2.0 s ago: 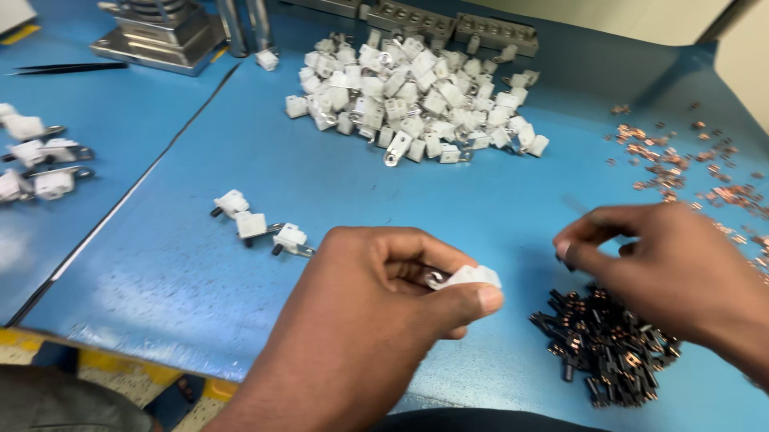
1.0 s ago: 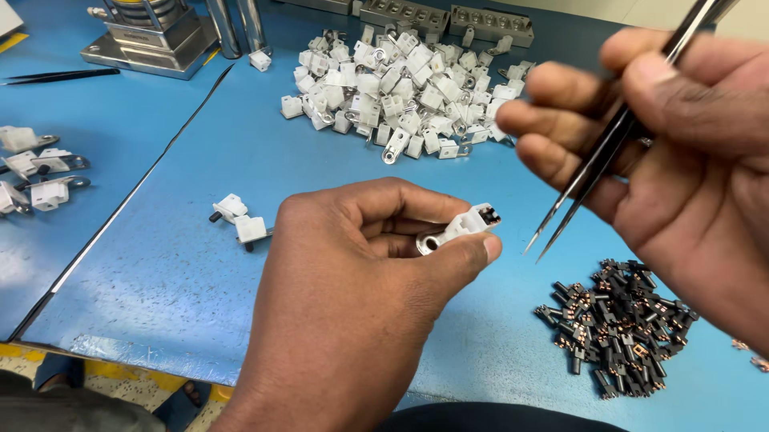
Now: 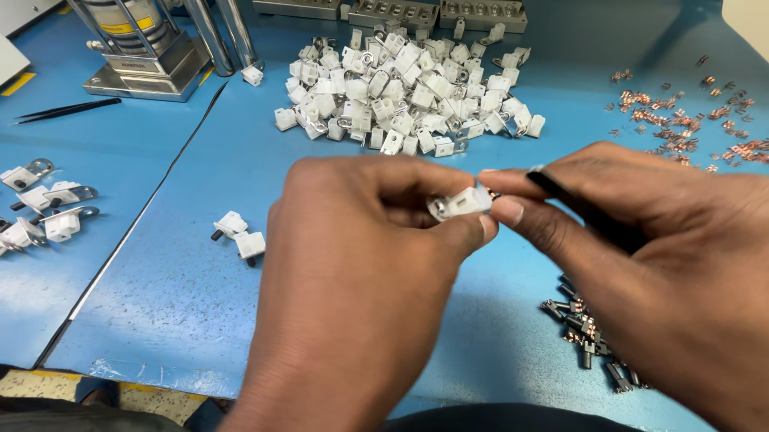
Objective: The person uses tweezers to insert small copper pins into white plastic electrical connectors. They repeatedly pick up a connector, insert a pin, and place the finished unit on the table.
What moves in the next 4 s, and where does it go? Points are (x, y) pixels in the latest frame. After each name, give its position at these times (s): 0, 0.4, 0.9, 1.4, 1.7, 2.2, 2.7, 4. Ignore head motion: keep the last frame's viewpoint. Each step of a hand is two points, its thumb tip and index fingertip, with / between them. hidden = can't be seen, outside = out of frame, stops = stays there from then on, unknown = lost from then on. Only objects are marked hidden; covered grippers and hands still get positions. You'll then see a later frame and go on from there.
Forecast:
black metal tweezers: (589, 214) (590, 151) (528, 221) (471, 137) (492, 191) (634, 240) (608, 234) (615, 196)
white connector with metal tab: (463, 203) (449, 237) (322, 226) (238, 220) (274, 206) stops
white connector with metal tab: hidden hidden (441, 147) (441, 147) (434, 208) (428, 297) (432, 292) (452, 279)
black pin with copper contact: (493, 196) (456, 231) (366, 216) (295, 204) (259, 198) stops
left hand: (475, 234)/(459, 213) (464, 262)/(442, 245) (463, 267)/(442, 259) (250, 243)/(233, 218) (402, 231)/(364, 201) (443, 323)/(410, 321) (444, 315)/(416, 298) (505, 287)/(484, 284)
right hand: (519, 218)/(508, 188) (605, 102)/(587, 103) (445, 178)/(499, 135) (465, 159)/(478, 145) (468, 229)/(478, 222) (590, 274)/(594, 262) (569, 254)/(561, 249) (530, 220)/(524, 207)

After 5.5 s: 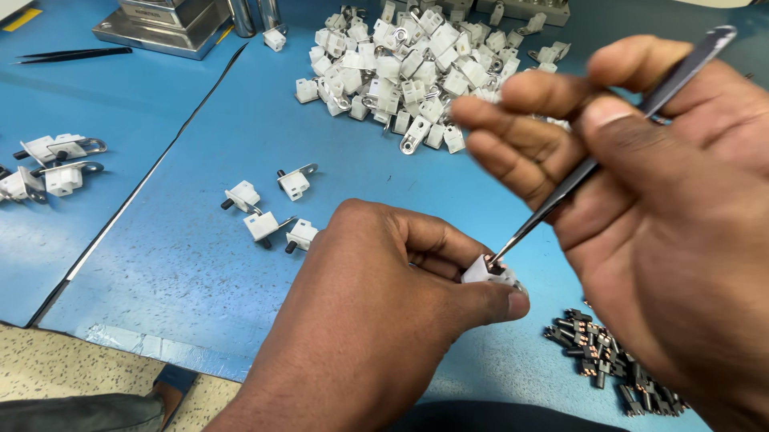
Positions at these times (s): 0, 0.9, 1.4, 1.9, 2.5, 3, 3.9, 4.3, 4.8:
black metal tweezers: (607, 150) (647, 118) (549, 175) (520, 204) (619, 269) (661, 241) (615, 131) (593, 104) (596, 101)
white connector with metal tab: (488, 272) (496, 240) (387, 246) (278, 203) stops
white connector with metal tab: hidden hidden hidden (452, 203) (478, 297) (493, 289) (476, 270) (465, 235) (464, 240)
black pin with copper contact: hidden hidden hidden hidden hidden (504, 252) (501, 257) (492, 228) (488, 231)
left hand: (518, 307)/(484, 314) (536, 271)/(499, 274) (406, 272)/(391, 266) (427, 254)/(409, 192) (526, 313)/(493, 298) (537, 295)/(509, 282) (529, 302)/(481, 310) (519, 273)/(480, 272) (525, 277)/(487, 268)
right hand: (612, 101)/(602, 63) (611, 81)/(589, 61) (518, 137)/(510, 109) (478, 232)/(488, 241) (594, 299)/(584, 285) (533, 253)/(522, 247) (624, 68)/(566, 42) (634, 46)/(610, 31) (615, 51)/(567, 35)

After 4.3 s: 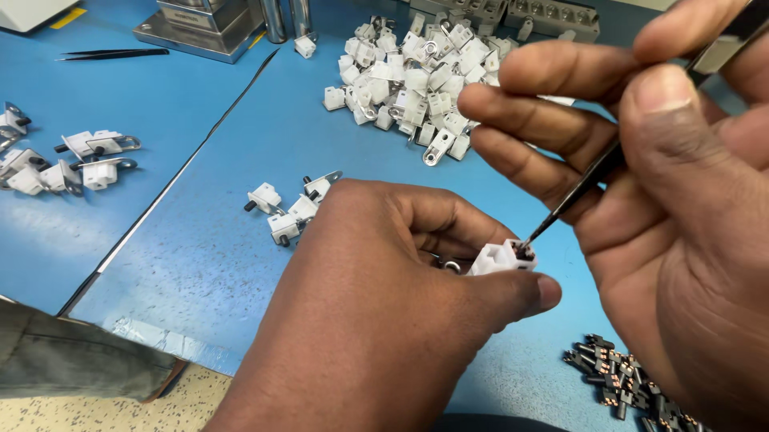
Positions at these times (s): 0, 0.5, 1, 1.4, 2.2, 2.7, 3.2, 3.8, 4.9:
black metal tweezers: (637, 134) (647, 135) (665, 169) (586, 111) (619, 178) (651, 132) (482, 151) (507, 192) (639, 209)
white connector with metal tab: (500, 259) (500, 265) (511, 276) (442, 238) (469, 270) (499, 279) (301, 202) (239, 196) (239, 196)
white connector with metal tab: hidden hidden hidden hidden hidden hidden hidden (453, 190) (506, 260)
black pin with copper contact: (523, 251) (521, 256) (481, 243) (460, 236) (489, 258) hidden hidden hidden hidden
left hand: (547, 298)/(505, 293) (555, 303)/(513, 290) (548, 314)/(513, 290) (478, 271)/(455, 267) (489, 303)/(462, 286) (526, 314)/(486, 289) (315, 233)/(305, 198) (409, 241)/(385, 156) (530, 269)/(507, 268)
right hand: (685, 80)/(659, 63) (671, 88)/(620, 69) (609, 75)/(563, 68) (591, 58)/(584, 46) (632, 109)/(583, 113) (614, 85)/(605, 73) (475, 159)/(470, 141) (473, 203)/(468, 206) (547, 232)/(553, 218)

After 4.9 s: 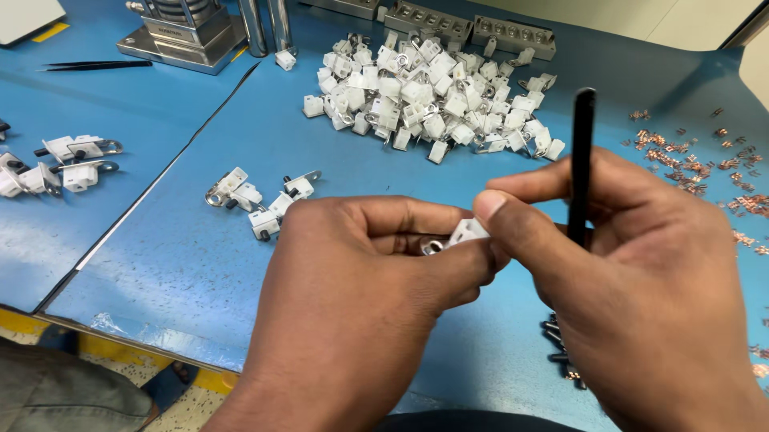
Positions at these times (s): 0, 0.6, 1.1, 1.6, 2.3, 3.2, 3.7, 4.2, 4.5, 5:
black metal tweezers: (580, 192) (609, 120) (541, 135) (457, 148) (631, 312) (524, 284) (557, 224) (606, 149) (597, 156) (588, 144)
white connector with metal tab: (464, 235) (459, 232) (449, 251) (262, 191) (264, 179) stops
white connector with metal tab: hidden hidden hidden hidden (455, 332) (473, 297) (464, 286) (485, 272) (476, 274) (478, 242)
left hand: (488, 247)/(472, 252) (476, 259)/(458, 240) (473, 269)/(467, 261) (271, 215)/(259, 172) (478, 354)/(459, 344) (486, 329)/(466, 317) (492, 311)/(475, 297) (497, 302)/(477, 288) (489, 301)/(465, 292) (489, 270)/(466, 265)
right hand: (504, 216)/(511, 206) (640, 98)/(600, 107) (518, 152)/(505, 148) (443, 164)/(465, 174) (593, 352)/(595, 332) (517, 322)/(511, 299) (507, 298)/(519, 267) (628, 141)/(602, 139) (558, 159)/(549, 147) (562, 145)/(549, 131)

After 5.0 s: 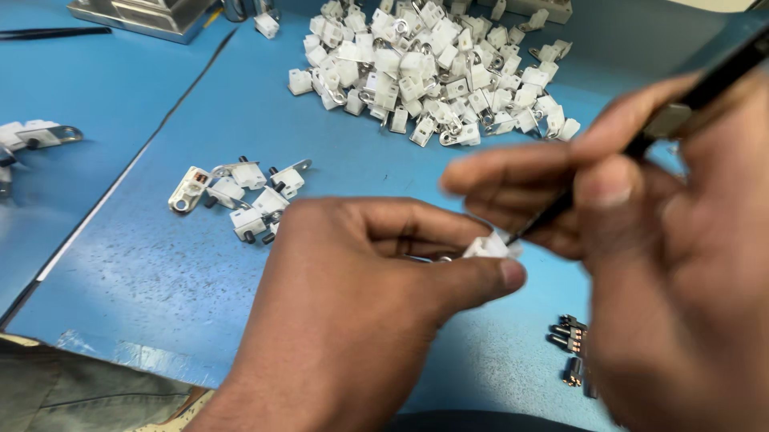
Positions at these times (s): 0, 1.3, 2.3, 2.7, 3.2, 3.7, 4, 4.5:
black metal tweezers: (637, 146) (599, 298) (590, 186) (638, 109) (489, 122) (528, 219) (630, 279) (644, 191)
white connector with metal tab: (489, 250) (307, 126) stops
white connector with metal tab: hidden hidden (440, 251) (465, 251) (235, 185) stops
white connector with metal tab: hidden hidden hidden hidden hidden (467, 224) (457, 327) (488, 304)
black pin with copper contact: hidden hidden (465, 235) (488, 235) hidden hidden hidden hidden
black pin with copper contact: hidden hidden (558, 316) (558, 316) (558, 316) (558, 316) (558, 316) (535, 233)
left hand: (501, 281)/(473, 269) (480, 283)/(467, 277) (481, 263)/(471, 252) (507, 264)/(490, 268) (269, 210)/(256, 181) (419, 256)/(414, 192) (490, 358)/(462, 323) (529, 312)/(472, 318)
right hand: (603, 147)/(585, 127) (578, 324)/(572, 307) (606, 120)/(556, 114) (596, 87)/(576, 69) (466, 140)/(479, 141) (499, 257)/(508, 267) (577, 300)/(604, 328) (576, 213)/(568, 224)

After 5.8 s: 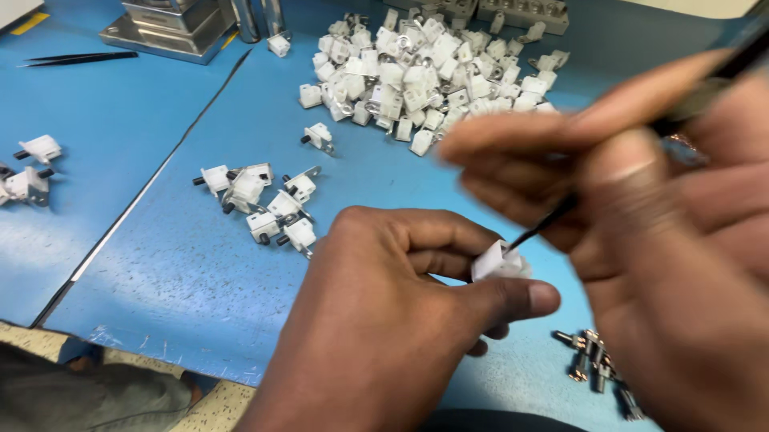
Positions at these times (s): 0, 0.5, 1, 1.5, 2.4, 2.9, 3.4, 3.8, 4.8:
black metal tweezers: (643, 142) (446, 148) (596, 283) (635, 261) (658, 144) (671, 143) (367, 135) (437, 148) (658, 236)
white connector with metal tab: (318, 136) (318, 136) (318, 136) (318, 136) (318, 136) (318, 136) (318, 136) (360, 120) hidden
white connector with metal tab: (500, 264) (259, 191) (222, 184) (222, 184) (222, 184) (222, 184) hidden hidden hidden
white connector with metal tab: (422, 142) (426, 146) (470, 295) (489, 294) (500, 285) (502, 269) (278, 216) hidden hidden
black pin with copper contact: (305, 139) (305, 139) (305, 139) (305, 139) (305, 139) (305, 139) (305, 139) (353, 140) hidden
black pin with copper contact: hidden hidden hidden (545, 276) (503, 280) hidden hidden hidden hidden
left hand: (533, 301)/(505, 291) (283, 201)/(262, 184) (485, 331)/(462, 317) (509, 331)/(495, 327) (532, 312)/(526, 307) (537, 306)/(524, 279) (289, 238)/(244, 239) (313, 179)/(297, 193) (384, 112)/(365, 65)
right hand: (587, 105)/(553, 97) (432, 161)/(451, 148) (551, 315)/(563, 315) (573, 302)/(580, 285) (672, 126)/(635, 131) (594, 150)/(590, 127) (366, 159)/(372, 159) (397, 154)/(409, 150) (601, 242)/(603, 234)

